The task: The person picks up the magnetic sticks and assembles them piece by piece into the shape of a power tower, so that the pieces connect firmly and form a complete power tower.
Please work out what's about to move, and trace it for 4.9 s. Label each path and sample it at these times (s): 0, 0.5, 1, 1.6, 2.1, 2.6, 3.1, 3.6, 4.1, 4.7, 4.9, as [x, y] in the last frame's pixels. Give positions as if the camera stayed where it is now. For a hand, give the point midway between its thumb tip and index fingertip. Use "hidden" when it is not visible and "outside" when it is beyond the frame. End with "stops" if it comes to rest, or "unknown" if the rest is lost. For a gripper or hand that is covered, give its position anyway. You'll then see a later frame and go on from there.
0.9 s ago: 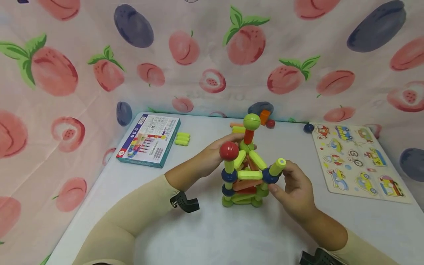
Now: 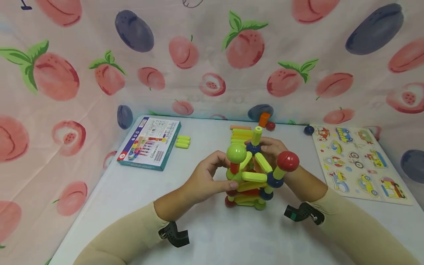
magnetic stick tower: [250, 177] [250, 176] [250, 176] [250, 176] [250, 176] [250, 176] [250, 176] [250, 176] [250, 176] [238, 168] [235, 170]
green magnetic ball: [237, 153] [235, 153] [235, 153] [235, 153] [235, 153] [235, 153] [235, 153] [235, 153] [235, 153] [239, 158] [245, 163]
red magnetic ball: [270, 126] [269, 125] [270, 99] [261, 122] [258, 123] [258, 123] [258, 123] [258, 123] [258, 123] [224, 123] [217, 130]
long green magnetic stick: hidden hidden hidden hidden hidden hidden [273, 138] [264, 148] [263, 148] [242, 139] [238, 142]
left hand: [237, 172] [231, 169] [230, 169] [230, 169] [230, 156] [249, 142] [247, 143] [246, 143] [245, 143] [223, 146] [218, 152]
right hand: [256, 143] [273, 123] [272, 100] [262, 121] [251, 140] [252, 153] [271, 146] [267, 155] [277, 164] [255, 177] [251, 179]

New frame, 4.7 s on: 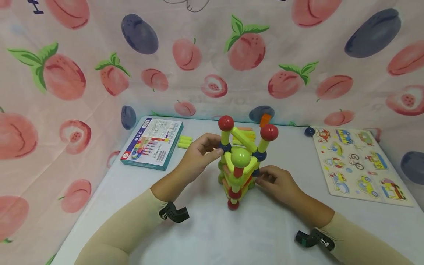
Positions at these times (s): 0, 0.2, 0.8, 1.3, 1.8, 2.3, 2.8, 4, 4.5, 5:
green magnetic ball: [240, 158] [246, 163] [272, 160] [272, 160] [272, 160] [272, 160] [272, 160] [249, 115] stops
red magnetic ball: [226, 123] [219, 130] [223, 148] [223, 148] [223, 148] [223, 148] [223, 148] [273, 145] stops
long green magnetic stick: [243, 139] [239, 142] [238, 148] [238, 148] [238, 148] [238, 148] [238, 148] [248, 155] stops
long green magnetic stick: hidden hidden hidden hidden [264, 138] [259, 151] [256, 153] [237, 148] stops
left hand: [225, 146] [219, 151] [223, 169] [235, 138] [248, 137] [247, 138] [248, 142] [224, 158] [241, 125] [246, 129]
right hand: [256, 177] [252, 179] [252, 150] [255, 151] [266, 149] [260, 160] unknown

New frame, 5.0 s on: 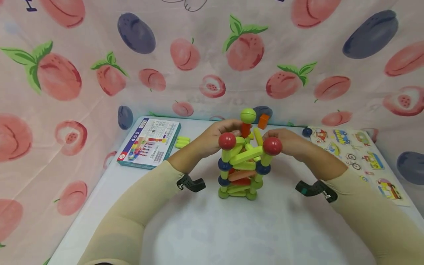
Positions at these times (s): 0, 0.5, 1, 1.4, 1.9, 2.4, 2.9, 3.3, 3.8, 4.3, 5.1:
magnetic stick tower: [243, 164] [243, 164] [243, 164] [243, 163] [240, 154] [242, 157] stops
green magnetic ball: [248, 116] [248, 116] [248, 116] [249, 116] [250, 108] [238, 110] [237, 110] [237, 110] [237, 110] [237, 110] [230, 115]
red magnetic ball: [272, 146] [272, 146] [272, 146] [271, 145] [266, 136] [271, 131] stops
long green magnetic stick: [246, 155] [246, 155] [246, 155] [246, 154] [242, 144] [249, 146] stops
long yellow magnetic stick: [258, 138] [256, 137] [255, 137] [254, 136] [253, 128] [247, 128] [247, 128] [247, 128] [247, 128] [247, 128] [244, 132]
short green magnetic stick: [184, 138] [184, 138] [184, 138] [184, 138] [184, 138] [185, 139] [186, 139] [217, 114] [230, 122] [234, 123] [232, 129]
left hand: [245, 130] [245, 130] [246, 134] [245, 135] [244, 129] [226, 128] [185, 147] [216, 116] [228, 121] [226, 120] [229, 147]
right hand: [263, 143] [260, 148] [261, 165] [245, 184] [245, 181] [248, 179] [261, 170] [272, 141] [272, 135] [265, 142] [251, 176]

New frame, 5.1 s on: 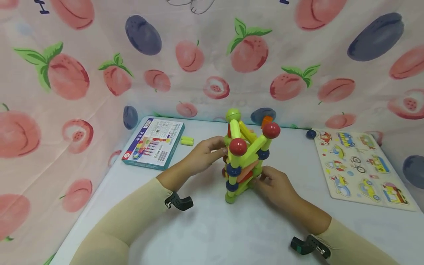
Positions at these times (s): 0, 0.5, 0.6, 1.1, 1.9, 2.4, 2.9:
green magnetic ball: [233, 116] [228, 126] stops
short green magnetic stick: [235, 130] [242, 138] stops
short green magnetic stick: [187, 139] [187, 139] [188, 139] [190, 140] [248, 113] [262, 105] hidden
left hand: [232, 148] [221, 156] [210, 148] [191, 143] [240, 112] [222, 122] unknown
right hand: [254, 177] [254, 173] [255, 174] [261, 171] [263, 108] [265, 107] unknown

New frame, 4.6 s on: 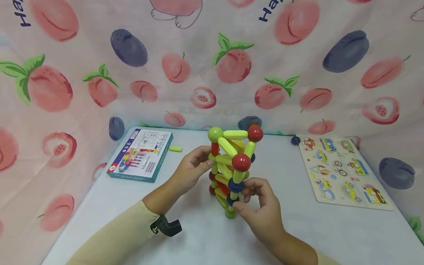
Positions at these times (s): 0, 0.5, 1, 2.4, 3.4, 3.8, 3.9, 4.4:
green magnetic ball: [215, 134] [212, 147] [239, 166] [237, 166] [237, 166] [237, 166] [237, 166] [233, 164]
red magnetic ball: [255, 133] [235, 125] [220, 134] [218, 134] [218, 134] [218, 134] [218, 134] [222, 132]
short green magnetic stick: [227, 146] [234, 149] [250, 151] stops
short green magnetic stick: [235, 134] [225, 135] [229, 149] [227, 150] [227, 150] [227, 150] [227, 150] [227, 146]
short green magnetic stick: [176, 149] [176, 149] [176, 149] [232, 122] [240, 137] stops
left hand: [216, 156] [214, 170] [215, 171] [226, 124] [235, 137] [216, 137] [214, 154] [221, 182]
right hand: [241, 190] [253, 173] [258, 157] [257, 158] [255, 160] [256, 168] [252, 176] [247, 191]

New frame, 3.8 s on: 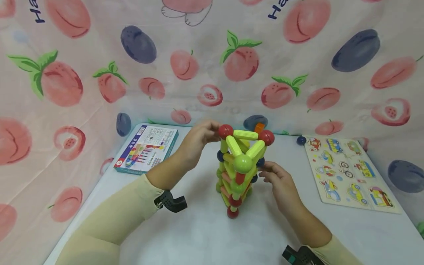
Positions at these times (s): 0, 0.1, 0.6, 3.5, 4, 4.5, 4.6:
green magnetic ball: [242, 164] [242, 164] [239, 162] [221, 144] stops
red magnetic ball: [225, 132] [225, 132] [229, 129] [250, 125] stops
short green magnetic stick: [255, 149] [255, 149] [255, 150] [242, 150] stops
short green magnetic stick: [234, 146] [234, 146] [234, 144] [236, 134] stops
short green magnetic stick: [246, 135] [246, 135] [248, 134] [256, 139] stops
long green magnetic stick: hidden hidden hidden hidden hidden [261, 122] [266, 110]
left hand: [222, 135] [220, 151] [226, 180] [227, 131] [227, 131] [214, 150] [219, 159]
right hand: [262, 167] [257, 175] [251, 189] unknown

